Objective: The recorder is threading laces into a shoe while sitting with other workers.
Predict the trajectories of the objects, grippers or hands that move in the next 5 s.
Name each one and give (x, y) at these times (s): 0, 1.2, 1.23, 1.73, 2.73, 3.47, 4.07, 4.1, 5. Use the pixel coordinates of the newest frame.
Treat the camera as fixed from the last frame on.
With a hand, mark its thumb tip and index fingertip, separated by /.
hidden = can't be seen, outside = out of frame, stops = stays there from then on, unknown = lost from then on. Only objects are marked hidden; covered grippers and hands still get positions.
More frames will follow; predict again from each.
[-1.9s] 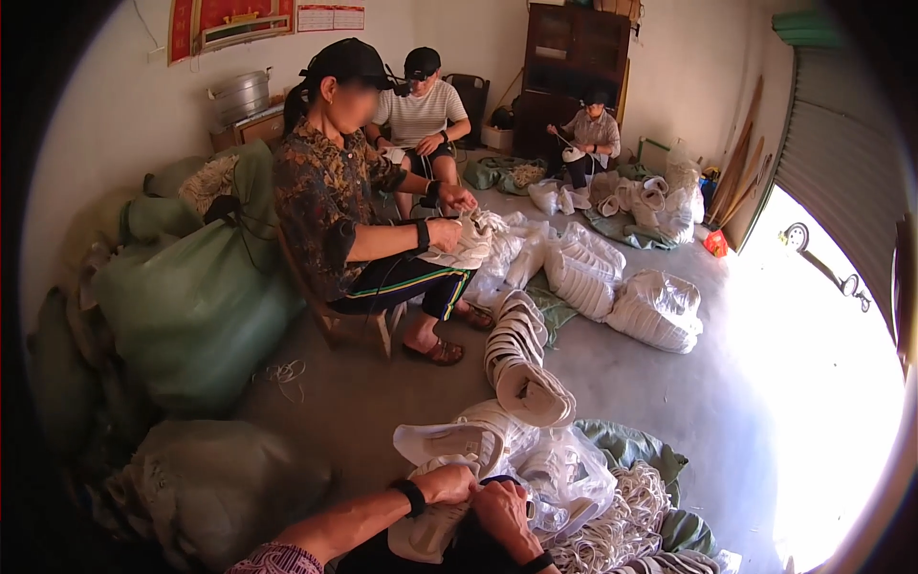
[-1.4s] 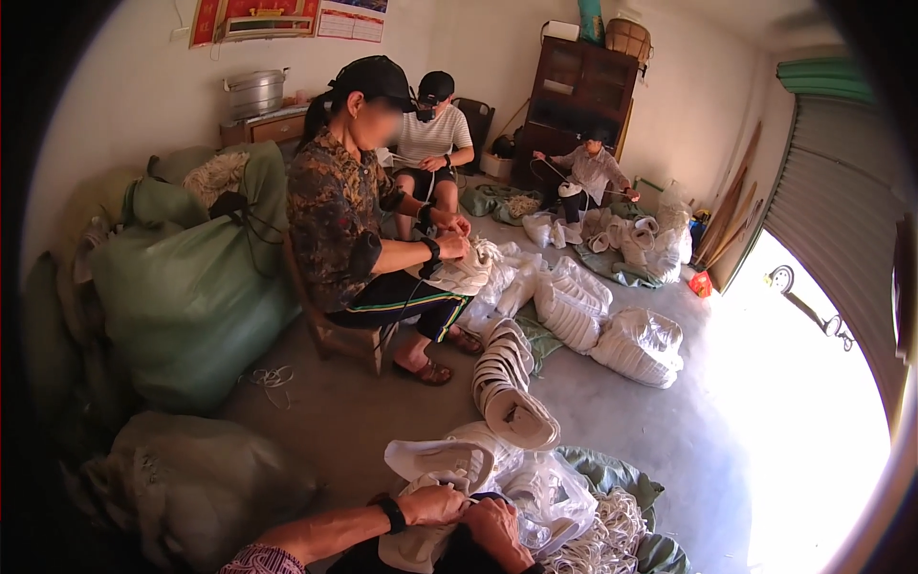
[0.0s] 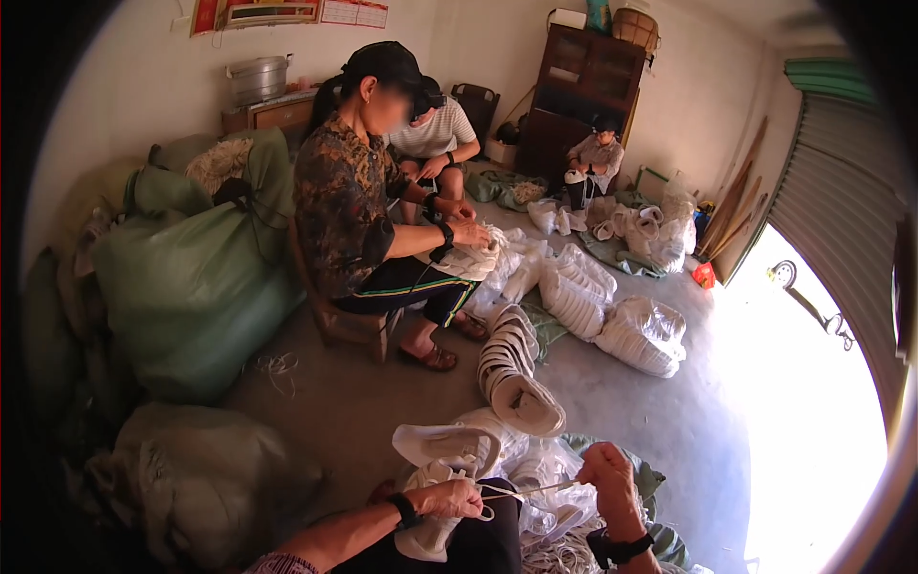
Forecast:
cream shoelace: (505, 494) (452, 501) (453, 501) (452, 497) (451, 495) (460, 505) (462, 496) (462, 498) (453, 498)
left hand: (479, 514)/(472, 514) (442, 473)/(429, 479) (443, 475)/(430, 481) (426, 471)/(420, 480) (468, 452)/(462, 450) (438, 489)/(424, 488) (467, 462)/(462, 457) (478, 467)/(473, 460) (454, 450)/(457, 452)
right hand: (591, 451)/(585, 457) (481, 510)/(478, 501) (481, 511)/(479, 502) (483, 511)/(482, 507) (474, 481)/(477, 481) (495, 501)/(496, 498) (512, 491)/(512, 487) (512, 492)/(512, 488) (519, 515)/(517, 510)

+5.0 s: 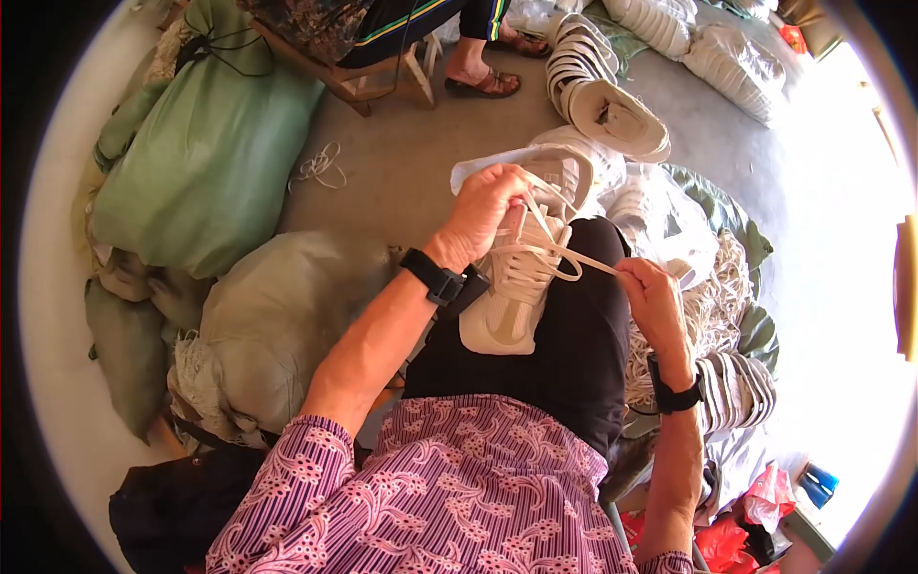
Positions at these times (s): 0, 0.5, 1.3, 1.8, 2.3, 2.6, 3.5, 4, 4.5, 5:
left hand: (527, 183)/(532, 185) (424, 162)/(448, 171) (405, 171)/(416, 174) (412, 162)/(422, 174) (410, 163)/(424, 158) (459, 166)/(475, 175) (501, 221)/(491, 231) (511, 215)/(498, 231) (514, 216)/(505, 235) (512, 193)/(514, 202)
right hand: (625, 276)/(623, 269) (686, 285)/(683, 287) (640, 245)/(640, 237) (584, 250)/(586, 250) (573, 245)/(576, 248) (575, 245)/(577, 246) unknown

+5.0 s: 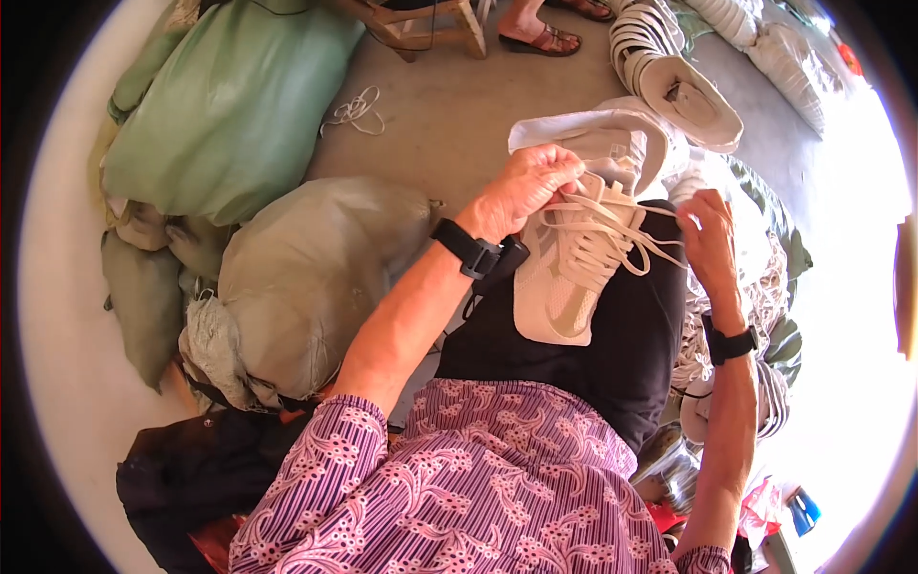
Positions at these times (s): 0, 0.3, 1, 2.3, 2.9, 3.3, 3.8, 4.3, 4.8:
left hand: (582, 161)/(582, 170) (567, 159)/(564, 168) (619, 220)/(620, 216) (575, 126)/(567, 120) (564, 135)/(555, 134) (575, 114)/(557, 115) (563, 191)/(550, 205) (569, 194)/(557, 209) (588, 185)/(564, 181)
right hand: (685, 217)/(684, 210) (660, 221)/(660, 215) (641, 231)/(640, 228) (647, 245)/(650, 240) (649, 252)/(650, 250) (651, 269)/(652, 263) (641, 267)/(651, 266) (640, 281)/(651, 290) (645, 245)/(649, 255)

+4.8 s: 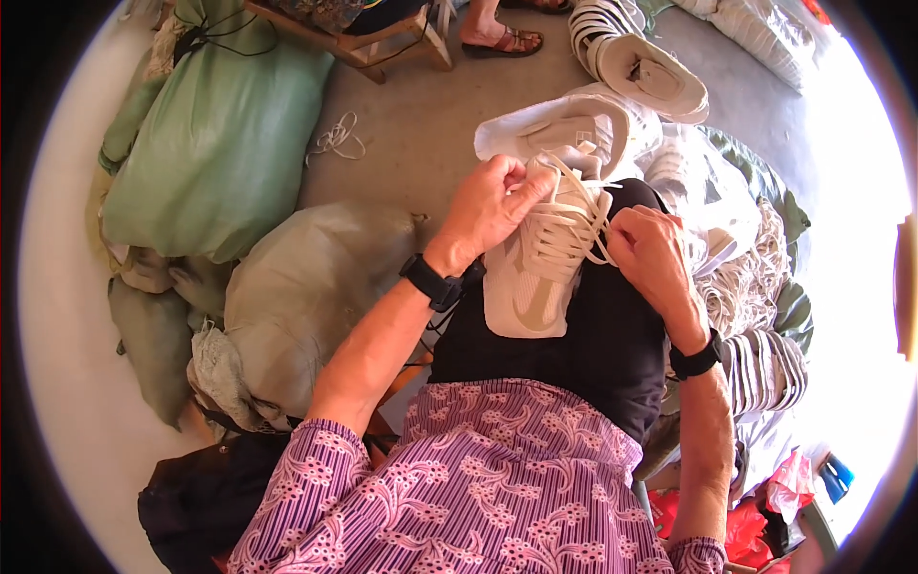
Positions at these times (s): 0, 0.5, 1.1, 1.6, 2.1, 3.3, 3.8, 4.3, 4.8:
laced cream shoe upper: (539, 253) (525, 214) (536, 118) (343, 69) (433, 188) hidden (469, 254) (462, 247) (467, 260)
cream shoelace: (565, 224) (529, 177) (507, 93) (248, 38) hidden hidden hidden (494, 237) (496, 243)
laced cream shoe upper: (555, 131) (555, 131) (604, 122) (666, 146) (610, 313) (554, 271) (541, 260) (514, 210) (501, 203)
left hand: (547, 176)/(528, 178) (514, 145)/(496, 141) (477, 37)/(478, 30) (218, 19)/(255, 3) (415, 153)/(383, 123) (570, 175)/(559, 163) (484, 177)/(478, 178) (468, 241)/(457, 245) (466, 272)/(466, 272)
right hand: (617, 228)/(623, 238) (666, 207)/(663, 205) (608, 166)/(593, 156) (715, 154)/(713, 144) (573, 230)/(572, 232) (616, 220)/(618, 198) (645, 209)/(643, 201) (630, 231)/(631, 211) (628, 254)/(614, 249)

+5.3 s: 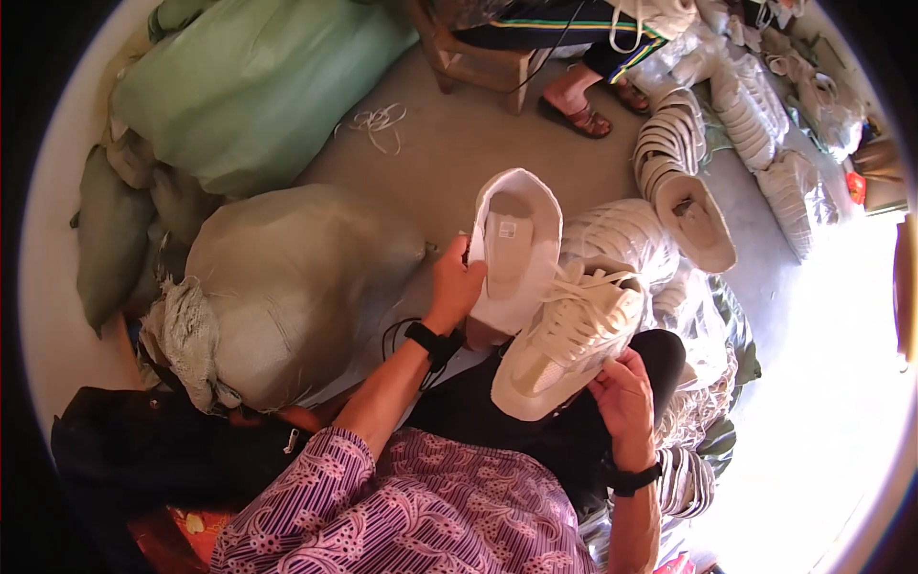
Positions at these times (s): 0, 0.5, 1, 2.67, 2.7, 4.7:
laced cream shoe upper: (514, 251) (556, 245) (590, 394) (704, 514) (702, 510) (678, 435)
laced cream shoe upper: (571, 337) (676, 399) (633, 429) (718, 534) (716, 531) (696, 435)
left hand: (477, 261)/(478, 244) (489, 241)/(491, 213) (559, 408)/(562, 378) (697, 503)/(715, 477) (694, 506)/(712, 480) (598, 364)/(599, 361)
right hand: (613, 357)/(612, 350) (702, 372)/(714, 351) (579, 419)/(588, 416) (692, 513)/(701, 493) (688, 515)/(697, 494) (716, 455)/(717, 457)

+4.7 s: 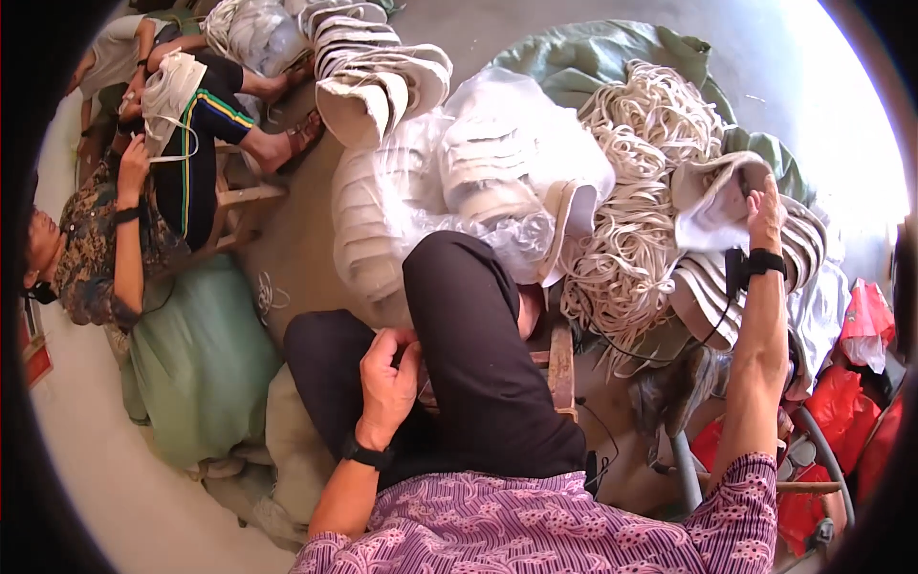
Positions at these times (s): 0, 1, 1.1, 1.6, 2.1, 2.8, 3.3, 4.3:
unlaced cream shoe upper: hidden (512, 318) (482, 354) (305, 423) (163, 332) (101, 377) (154, 440) (384, 388)
unlaced cream shoe upper: hidden (573, 343) (557, 358) (449, 364) (452, 206) (314, 267) (322, 254) (336, 231)
left hand: (427, 340)/(427, 335) (515, 441)/(480, 335) (489, 466)/(460, 365) (269, 416)/(265, 371) (154, 365)/(156, 348) (122, 417)/(112, 397) (196, 459)/(166, 465) (335, 323)/(315, 300)
right hand: (774, 190)/(780, 187) (607, 346)/(579, 310) (593, 370)/(555, 340) (386, 463)/(319, 455) (317, 332)/(301, 324) (278, 330)/(256, 337) (362, 345)/(352, 341) (373, 346)/(357, 323)

